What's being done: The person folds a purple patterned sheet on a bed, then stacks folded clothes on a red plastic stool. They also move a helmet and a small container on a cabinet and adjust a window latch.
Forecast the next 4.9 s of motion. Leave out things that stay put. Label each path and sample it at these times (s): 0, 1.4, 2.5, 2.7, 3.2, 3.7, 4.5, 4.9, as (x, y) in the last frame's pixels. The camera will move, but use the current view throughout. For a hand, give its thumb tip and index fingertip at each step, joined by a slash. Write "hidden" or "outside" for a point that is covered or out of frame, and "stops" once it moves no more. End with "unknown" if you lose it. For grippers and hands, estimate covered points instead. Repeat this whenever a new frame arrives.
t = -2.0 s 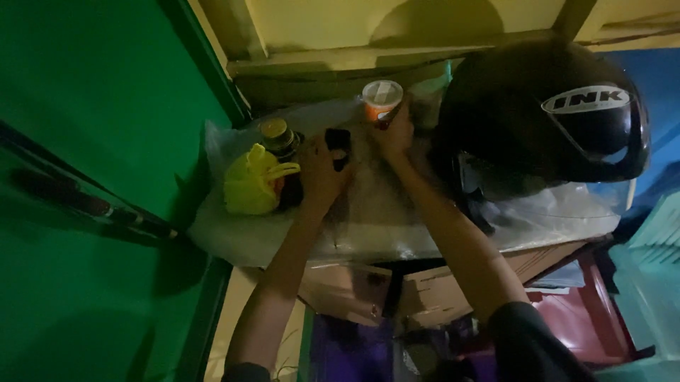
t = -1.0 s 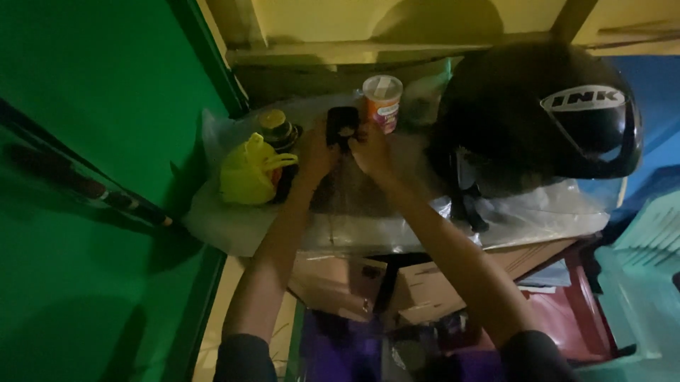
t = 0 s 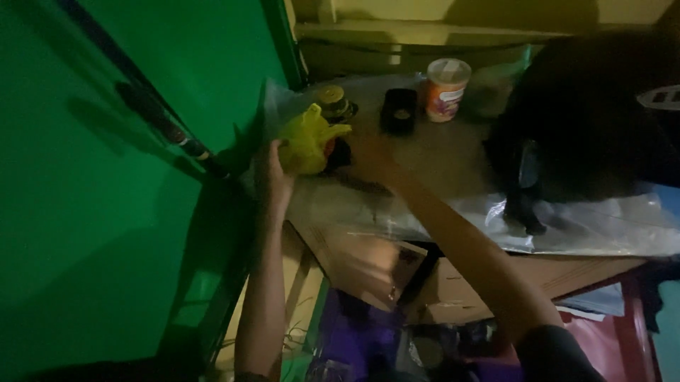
yellow plastic bag: (306, 143) (310, 136) (321, 185) (321, 185) hidden hidden hidden hidden
left hand: (305, 159)/(272, 134) (301, 156)/(294, 151) outside outside outside outside outside outside
right hand: (336, 167)/(340, 138) (370, 134)/(376, 139) outside outside outside outside outside outside

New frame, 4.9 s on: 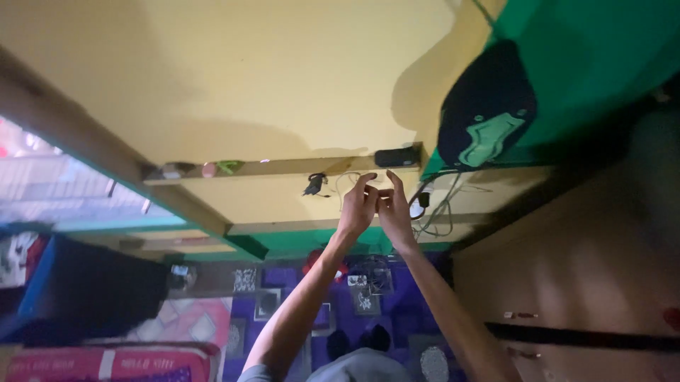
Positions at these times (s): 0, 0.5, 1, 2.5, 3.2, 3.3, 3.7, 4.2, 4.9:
green clothespin: (228, 167) (228, 167) (228, 167) (218, 160) (155, 160) stops
small round pink container: (209, 170) (209, 170) (209, 170) (209, 170) (209, 170) (209, 170) (205, 166) (193, 167) (188, 168)
left hand: (373, 191)/(375, 175) (286, 235)/(281, 219) (190, 309)/(188, 294) (163, 187)/(155, 169) (150, 183)/(144, 166) (150, 184)/(141, 167) (167, 192)/(166, 177) (179, 188)/(178, 172) (174, 190)/(171, 171)
right hand: (379, 197)/(389, 172) (290, 239)/(295, 217) (233, 279)/(235, 274) (215, 162)/(215, 160) (153, 166)/(148, 162) (147, 163)/(141, 162) (188, 168)/(184, 163) (174, 169)/(171, 166) (167, 168)/(165, 163)

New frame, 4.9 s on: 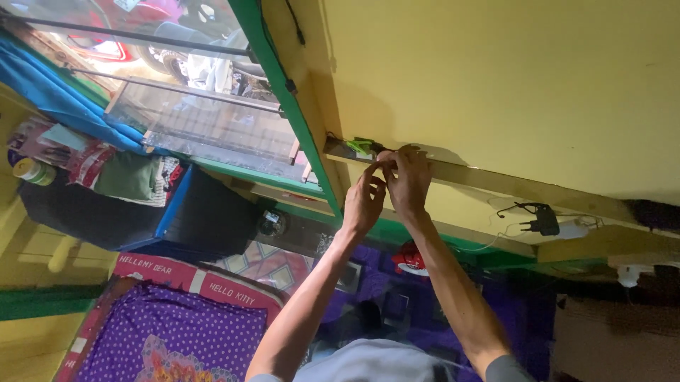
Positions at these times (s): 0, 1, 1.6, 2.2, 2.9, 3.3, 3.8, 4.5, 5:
left hand: (381, 187)/(380, 163) (357, 178)/(354, 155) (360, 179)/(352, 156) (362, 181)/(357, 161) (292, 230)/(285, 231) (220, 283)/(222, 292) outside outside outside
right hand: (380, 160)/(385, 156) (376, 160)/(377, 159) (381, 164)/(385, 163) (384, 161)/(386, 163) (328, 221)/(327, 219) (268, 265)/(261, 268) (199, 331)/(185, 339) outside (47, 344)/(40, 349)

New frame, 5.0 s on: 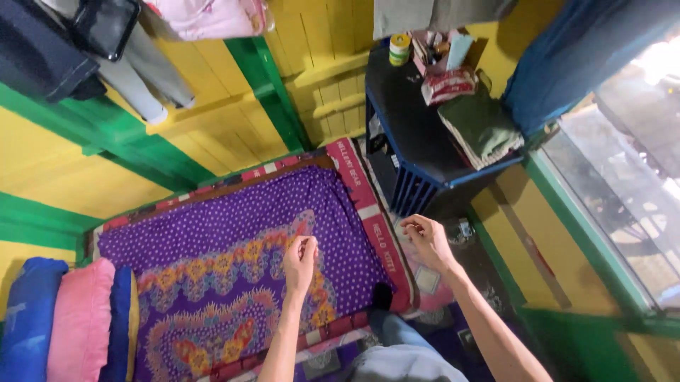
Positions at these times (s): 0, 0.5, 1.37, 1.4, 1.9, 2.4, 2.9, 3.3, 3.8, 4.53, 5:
left hand: (314, 242)/(319, 247) (319, 171)/(323, 178) (288, 75)/(292, 76) (287, 72)/(291, 73) (306, 49)/(310, 50) (347, 62)/(349, 63) (346, 100)/(348, 100) (358, 75)/(360, 75) (381, 44)/(381, 38) stops
right hand: (409, 229)/(400, 226) (392, 174)/(383, 171) (339, 99)/(333, 94) (336, 97)/(329, 92) (344, 75)/(339, 69) (376, 87)/(372, 82) (360, 108)/(358, 105) (370, 85)/(368, 85) (401, 49)/(400, 48) stops

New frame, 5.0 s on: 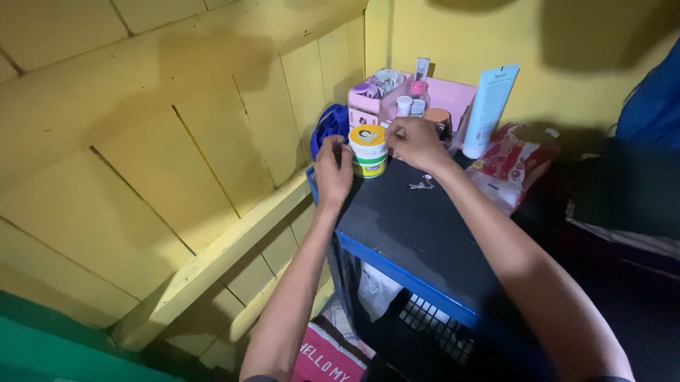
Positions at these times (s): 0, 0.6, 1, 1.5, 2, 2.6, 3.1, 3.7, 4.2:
yellow jar with green lid: (370, 164) (365, 166) (363, 169) (365, 172) (371, 174) (395, 168) stops
left hand: (346, 149)/(343, 140) (341, 152)/(341, 143) (340, 155)/(337, 140) (342, 156)/(338, 141) (340, 157)/(336, 139) (334, 156)/(332, 144) (393, 140)/(398, 134) (350, 150)/(347, 141) (345, 147)/(344, 142)
right hand: (385, 142)/(383, 140) (379, 149)/(381, 131) (374, 156)/(377, 129) (376, 159)/(377, 129) (375, 162)/(377, 135) (378, 154)/(379, 135) (424, 144)/(431, 130) (418, 133)/(421, 122) (382, 152)/(380, 125)

